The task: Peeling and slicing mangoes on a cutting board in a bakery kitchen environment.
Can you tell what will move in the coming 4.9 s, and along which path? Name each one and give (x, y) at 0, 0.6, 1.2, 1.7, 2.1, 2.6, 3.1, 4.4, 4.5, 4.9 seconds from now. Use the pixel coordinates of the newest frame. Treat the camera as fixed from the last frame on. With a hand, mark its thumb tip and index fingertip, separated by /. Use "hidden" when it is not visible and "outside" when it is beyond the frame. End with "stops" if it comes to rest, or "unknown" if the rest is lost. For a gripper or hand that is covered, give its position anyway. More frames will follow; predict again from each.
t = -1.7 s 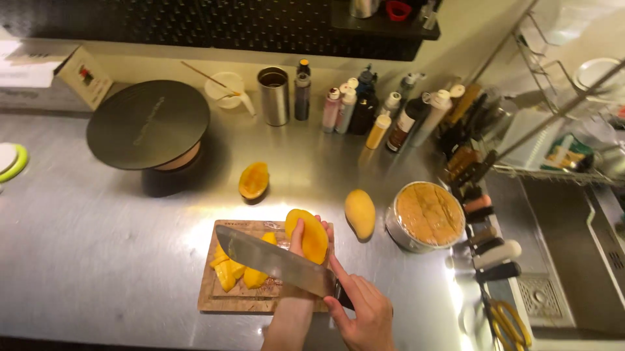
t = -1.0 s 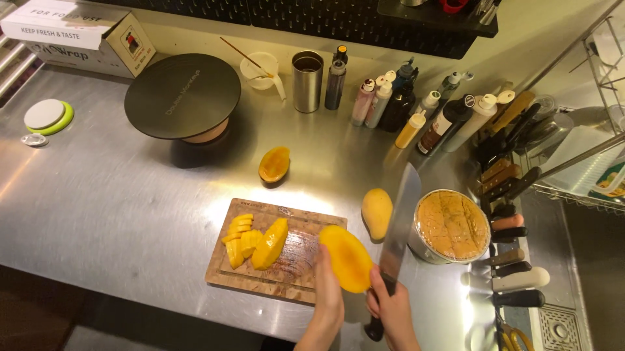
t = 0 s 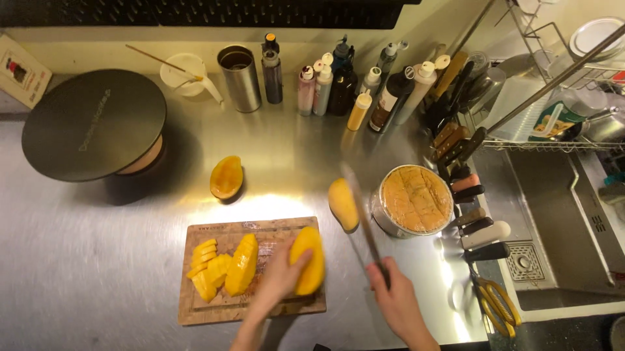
large kitchen knife with black handle: (365, 226) (309, 271) (306, 264) (347, 249) (339, 239) (267, 229) (243, 262) (286, 229) stops
mango half with trimmed end: (307, 260) (278, 265) (273, 267) (267, 202) (264, 210) stops
small mango end piece: hidden hidden hidden (298, 247) (305, 250) (290, 253) (287, 251) (301, 228) (303, 224) (298, 219)
left hand: (306, 243)/(295, 231) (293, 278)/(273, 246) (292, 275)/(276, 246) (294, 209)/(283, 185) (309, 252)/(303, 243) (264, 248)/(281, 258) (248, 255)/(290, 233) (264, 241)/(277, 224) (271, 238)/(268, 221) (296, 233)/(290, 221)
right hand: (374, 266)/(370, 261) (329, 300)/(341, 303) (328, 286)/(340, 290) (359, 284)/(353, 297) (351, 271)/(341, 270) (317, 287)/(308, 255) (299, 304)/(297, 266) (313, 263)/(311, 231) (320, 257)/(316, 227) (313, 252)/(304, 222)

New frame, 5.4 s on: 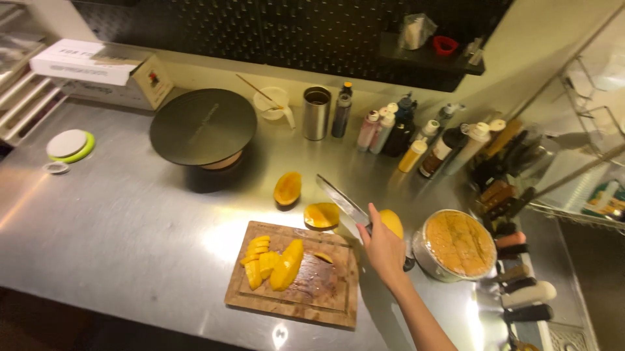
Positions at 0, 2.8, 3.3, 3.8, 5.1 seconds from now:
large kitchen knife with black handle: (353, 212) outside outside hidden outside
mango half with trimmed end: (321, 215) outside outside outside outside
left hand: (319, 264)/(323, 249) outside/(404, 346) outside outside outside
right hand: (358, 228)/(371, 205) outside outside outside outside

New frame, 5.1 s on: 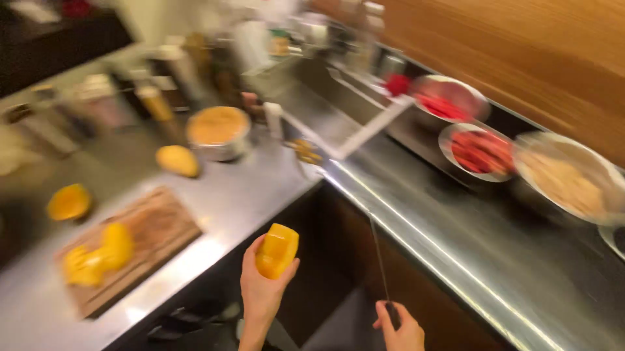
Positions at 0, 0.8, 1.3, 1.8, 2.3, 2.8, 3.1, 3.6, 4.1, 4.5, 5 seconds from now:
large kitchen knife with black handle: (382, 268) (231, 219) (177, 210) (174, 193) (38, 213) (21, 220) (80, 204) (93, 194) (77, 199) (83, 190) (63, 162)
mango half with trimmed end: (276, 251) (126, 177) stops
oval mango half: (69, 203) (69, 203) (69, 203) (60, 195) (62, 198) (62, 199) (50, 205) (73, 200) (80, 201) (88, 201) (108, 192)
left hand: (295, 261)/(265, 235) (122, 177)/(100, 168) (121, 241)/(107, 224) (86, 198)/(45, 188) (37, 195)/(61, 177) (34, 199)/(52, 181) (13, 209)/(39, 190) (39, 203)/(59, 182) (43, 200)/(68, 178) (48, 202)/(75, 178) (72, 203)/(99, 186)
right hand: (381, 305)/(382, 305) (240, 244)/(244, 242) (199, 222)/(202, 220) (192, 206)/(191, 208) (76, 207)/(58, 186) (63, 212)/(37, 181) (105, 202)/(82, 171) (112, 194)/(90, 166) (111, 194)/(87, 167) (119, 184)/(92, 160) (105, 156)/(69, 125)

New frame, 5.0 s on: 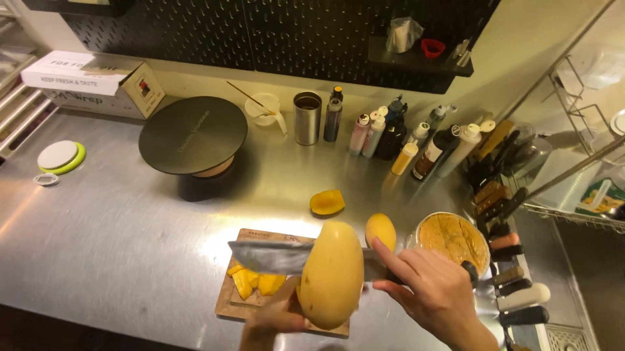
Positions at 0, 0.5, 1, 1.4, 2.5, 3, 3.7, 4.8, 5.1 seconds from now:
large kitchen knife with black handle: (337, 260) (326, 256) (354, 220) outside outside (338, 272) (324, 256) (412, 264) (416, 271)
oval mango half: (331, 275) (298, 275) (299, 301) (324, 283) (324, 283) (323, 271) (323, 267) (300, 271) (300, 271)
small mango end piece: hidden hidden hidden hidden hidden hidden (334, 259) (370, 252) (375, 259)
yellow mango peel: hidden hidden (307, 303) (313, 257) hidden hidden hidden hidden hidden
left hand: (301, 266)/(327, 254) (282, 305)/(316, 308) (288, 317)/(316, 303) (327, 293)/(304, 252) outside (320, 287)/(319, 250) (323, 286)/(318, 252) (364, 256)/(367, 235) (366, 254)/(371, 246)
right hand: (373, 282)/(375, 235) (354, 279)/(365, 231) (349, 269)/(380, 242) outside outside (348, 305)/(357, 316) (342, 285)/(350, 295) (417, 297)/(395, 310) (421, 306)/(399, 315)

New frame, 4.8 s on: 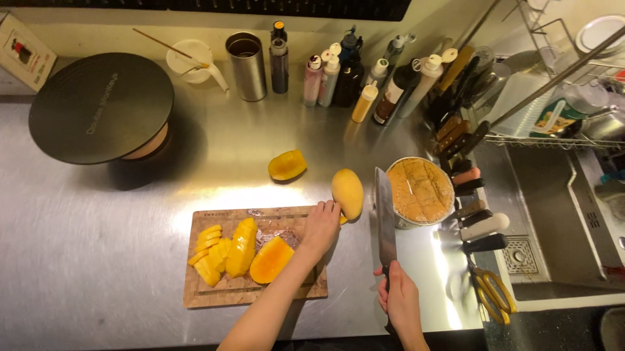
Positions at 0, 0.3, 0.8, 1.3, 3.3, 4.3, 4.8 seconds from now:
large kitchen knife with black handle: (386, 229) (391, 235) (316, 231) (236, 257) (458, 334) outside (372, 310)
small mango end piece: (343, 218) (348, 223) (293, 224) (270, 239) outside hidden hidden
left hand: (337, 224)/(338, 203) (338, 220)/(343, 211) (288, 208)/(308, 204) (215, 229)/(276, 231) outside outside (282, 272)/(266, 236)
right hand: (394, 262)/(374, 276) (399, 269)/(378, 280) (356, 264)/(346, 238) (290, 287)/(278, 251) outside outside outside

